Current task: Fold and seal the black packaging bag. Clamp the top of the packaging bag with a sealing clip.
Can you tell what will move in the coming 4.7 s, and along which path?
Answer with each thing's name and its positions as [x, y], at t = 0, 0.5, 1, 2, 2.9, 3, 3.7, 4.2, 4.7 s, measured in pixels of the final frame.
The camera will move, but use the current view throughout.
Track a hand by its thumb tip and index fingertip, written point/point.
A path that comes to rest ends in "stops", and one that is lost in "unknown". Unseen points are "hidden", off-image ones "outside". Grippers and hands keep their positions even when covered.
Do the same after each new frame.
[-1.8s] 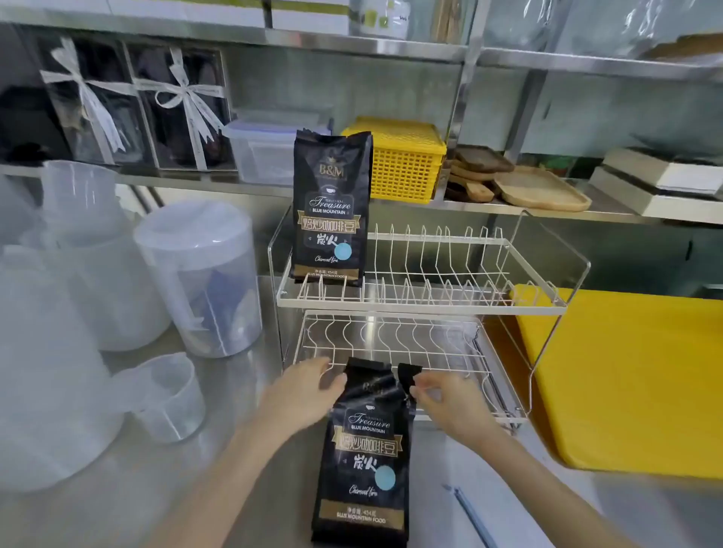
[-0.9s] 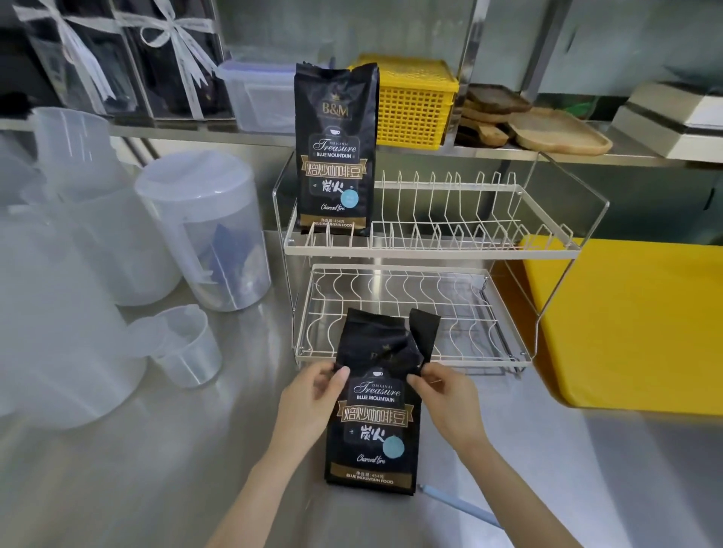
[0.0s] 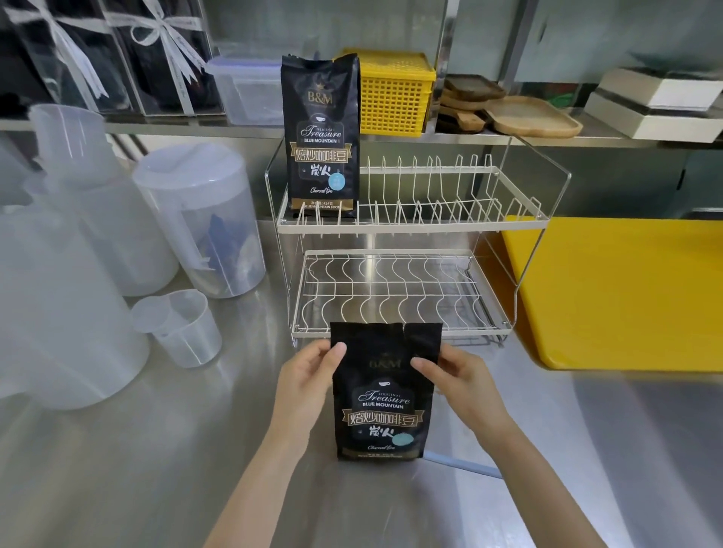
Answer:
black coffee bag: [383, 395] [384, 388] [371, 390] [372, 416] stops
light blue sealing clip: [463, 464] [463, 464] [463, 464] [463, 464] [463, 464] [463, 464] [467, 438] [447, 380] [386, 384]
left hand: [343, 343]/[355, 351] [344, 340]/[355, 348] [341, 360]/[344, 346] [347, 389]/[349, 374] [344, 394]/[348, 386] [342, 393]/[346, 385] [342, 392]/[345, 384] [339, 400]/[337, 381] [336, 403]/[338, 376]
right hand: [414, 358]/[408, 348] [410, 366]/[415, 336] [401, 371]/[400, 364] [405, 387]/[400, 367] [432, 407]/[430, 377] [449, 429]/[447, 396] [486, 464]/[480, 454] [463, 408]/[462, 400] [413, 391]/[407, 365]

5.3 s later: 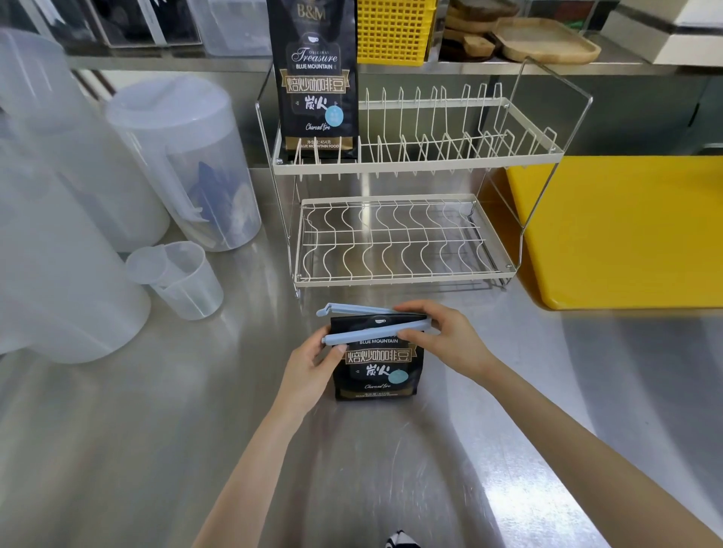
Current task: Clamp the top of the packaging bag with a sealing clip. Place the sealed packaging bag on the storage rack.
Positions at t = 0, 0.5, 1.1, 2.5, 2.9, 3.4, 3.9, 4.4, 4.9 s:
black coffee bag: [378, 358] [375, 358] [376, 358] [375, 362] [378, 359] [378, 358] [375, 356] [386, 341] [406, 258]
light blue sealing clip: [376, 323] [364, 325] [360, 327] [373, 328] [377, 332] [382, 328] [383, 326] [401, 315] [458, 193]
left hand: [345, 344]/[354, 326] [345, 338]/[342, 317] [333, 328]/[328, 327] [337, 328]/[321, 330] [334, 333]/[327, 337] [343, 342]/[335, 339] [345, 366]/[340, 373] [357, 345]/[354, 349] [362, 258]/[364, 253]
right hand: [398, 331]/[394, 309] [391, 329]/[389, 312] [385, 330]/[376, 306] [352, 327]/[350, 313] [405, 332]/[410, 299] [417, 340]/[417, 335] [413, 358]/[415, 357] [431, 337]/[426, 332] [457, 253]/[453, 246]

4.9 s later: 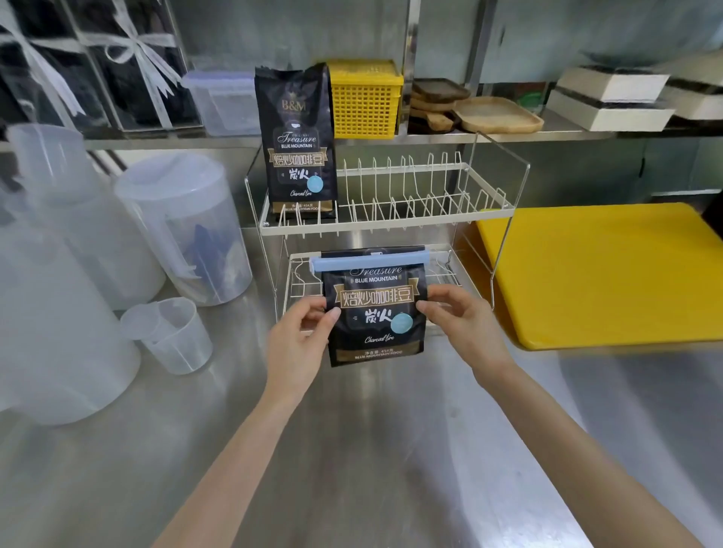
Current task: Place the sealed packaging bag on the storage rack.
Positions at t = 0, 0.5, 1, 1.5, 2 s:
black coffee bag: [375, 306] [380, 216] [379, 150] [375, 146] [370, 168]
light blue sealing clip: [369, 261] [376, 164] [375, 95] [371, 103] [367, 133]
left hand: [336, 308]/[337, 304] [337, 215]/[336, 209] [341, 147]/[336, 141] [346, 140]/[339, 140] [345, 161]/[335, 164]
right hand: [421, 300]/[417, 294] [427, 211]/[428, 199] [425, 138]/[422, 131] [409, 137]/[409, 132] [401, 160]/[403, 160]

